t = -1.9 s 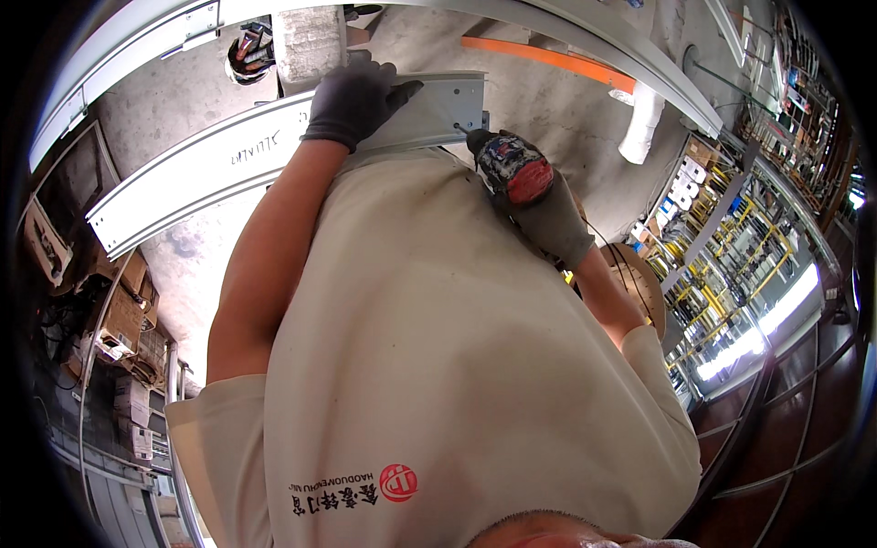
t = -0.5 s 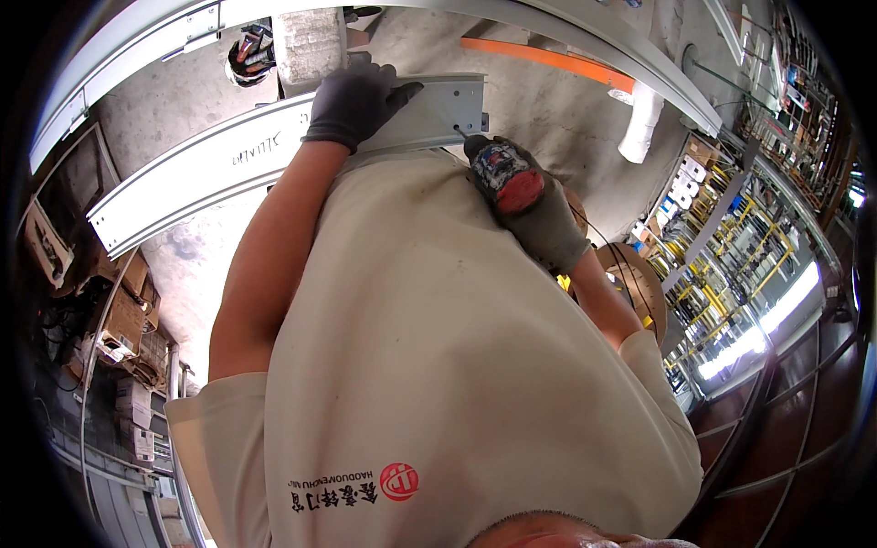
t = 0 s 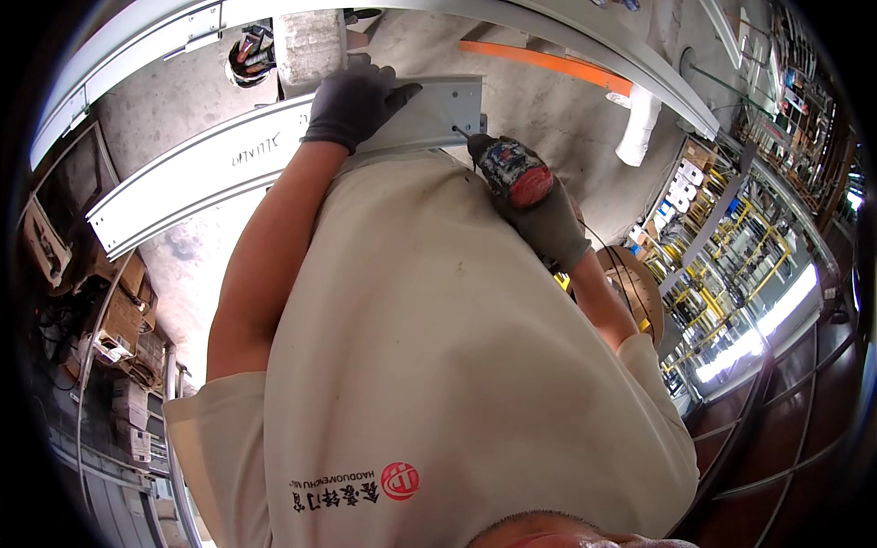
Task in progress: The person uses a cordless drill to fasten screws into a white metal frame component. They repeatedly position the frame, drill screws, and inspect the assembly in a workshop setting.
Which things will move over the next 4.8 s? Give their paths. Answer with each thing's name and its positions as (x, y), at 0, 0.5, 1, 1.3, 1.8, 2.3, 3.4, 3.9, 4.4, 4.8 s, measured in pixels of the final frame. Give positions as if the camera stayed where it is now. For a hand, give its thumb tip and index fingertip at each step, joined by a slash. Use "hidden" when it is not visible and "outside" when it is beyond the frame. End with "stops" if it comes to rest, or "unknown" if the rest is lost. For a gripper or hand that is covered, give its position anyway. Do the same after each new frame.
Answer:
red and blue cordless drill: (513, 170) (510, 165) (504, 173) (511, 165) (505, 169) (504, 176) (503, 177) (500, 175) (557, 12) outside
right hand: (492, 194)/(501, 151) (491, 192)/(497, 145) (484, 195)/(494, 147) (493, 189)/(503, 147) (484, 192)/(492, 145) (485, 196)/(495, 151) (493, 194)/(486, 158) (478, 194)/(483, 152) (518, 55)/(540, 13) outside

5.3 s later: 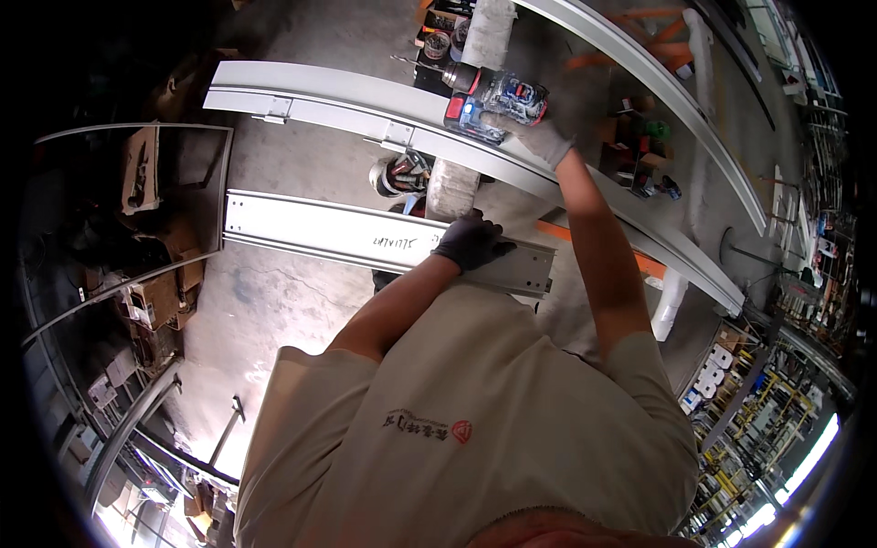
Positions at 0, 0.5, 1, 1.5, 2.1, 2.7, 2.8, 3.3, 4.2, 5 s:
short white metal frame profile with holes and handwriting: (391, 241) (392, 240) (405, 237) (404, 242) (402, 243) (406, 244) (405, 242) (414, 239) (416, 238) (490, 261)
left hand: (512, 247)/(490, 240) (512, 247)/(490, 239) (501, 243)/(484, 234) (496, 242)/(482, 228) (497, 239)/(483, 226) (500, 238)/(487, 227) (493, 237)/(484, 225) (496, 283)/(516, 279) (504, 276)/(523, 262) (567, 215)/(533, 202)
right hand: (485, 122)/(485, 105) (577, 191)/(582, 178) (552, 278)/(535, 272) (543, 276)/(533, 270) (543, 273)/(535, 269) (543, 269)/(534, 263) (542, 269)/(533, 264) (541, 269)/(533, 264) (541, 269)/(531, 263) (588, 330)/(543, 285)

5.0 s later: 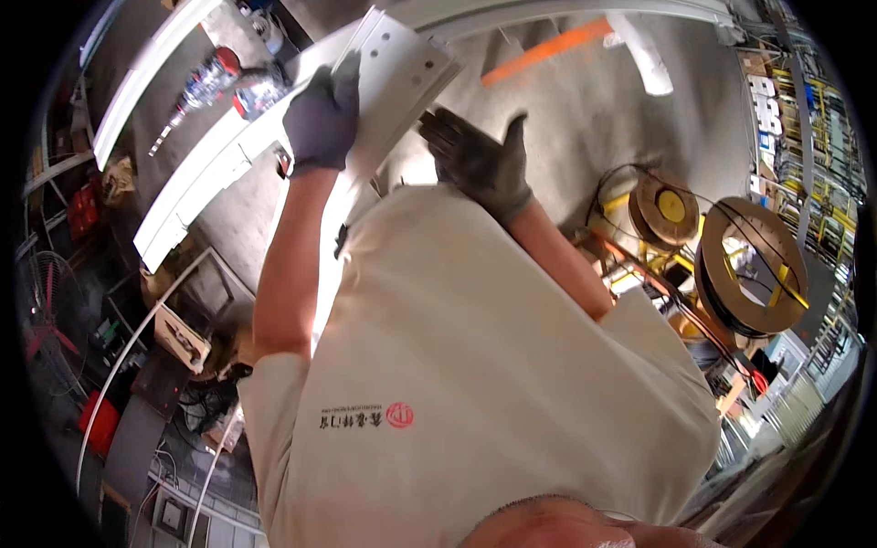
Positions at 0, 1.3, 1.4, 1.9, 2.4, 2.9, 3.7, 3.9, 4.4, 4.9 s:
short white metal frame profile with holes and handwriting: (351, 171) (167, 244) (125, 307) (114, 463) (141, 532) (139, 521) (133, 424) (124, 431) (130, 408) (130, 395)
right hand: (540, 138)/(461, 136) outside/(482, 7) (404, 49)/(440, 54) unknown

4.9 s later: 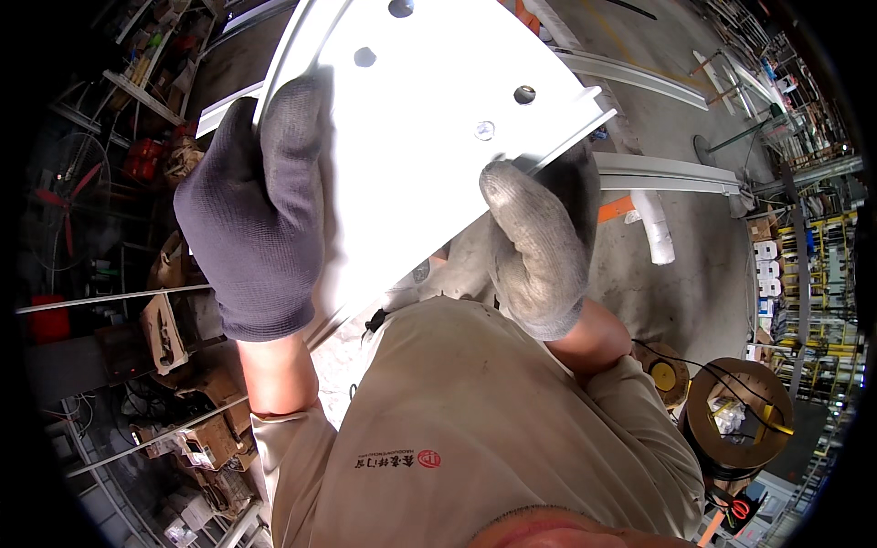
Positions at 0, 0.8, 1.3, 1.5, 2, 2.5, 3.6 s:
short white metal frame profile with holes and handwriting: (377, 203) (392, 294) (358, 295) (359, 292) (357, 291) (353, 289) (351, 300)
left hand: (287, 103)/(287, 94) (432, 228)/(412, 232) (460, 278)/(453, 237) (458, 283)/(456, 238) (461, 287)/(460, 247) (457, 282)/(453, 246) (446, 259)/(437, 258)
right hand: (571, 150)/(514, 67) (478, 218)/(464, 236) (477, 253)/(464, 264) (480, 257)/(465, 269) (486, 252)/(461, 272) (484, 253)/(481, 283) (352, 157)/(356, 148)

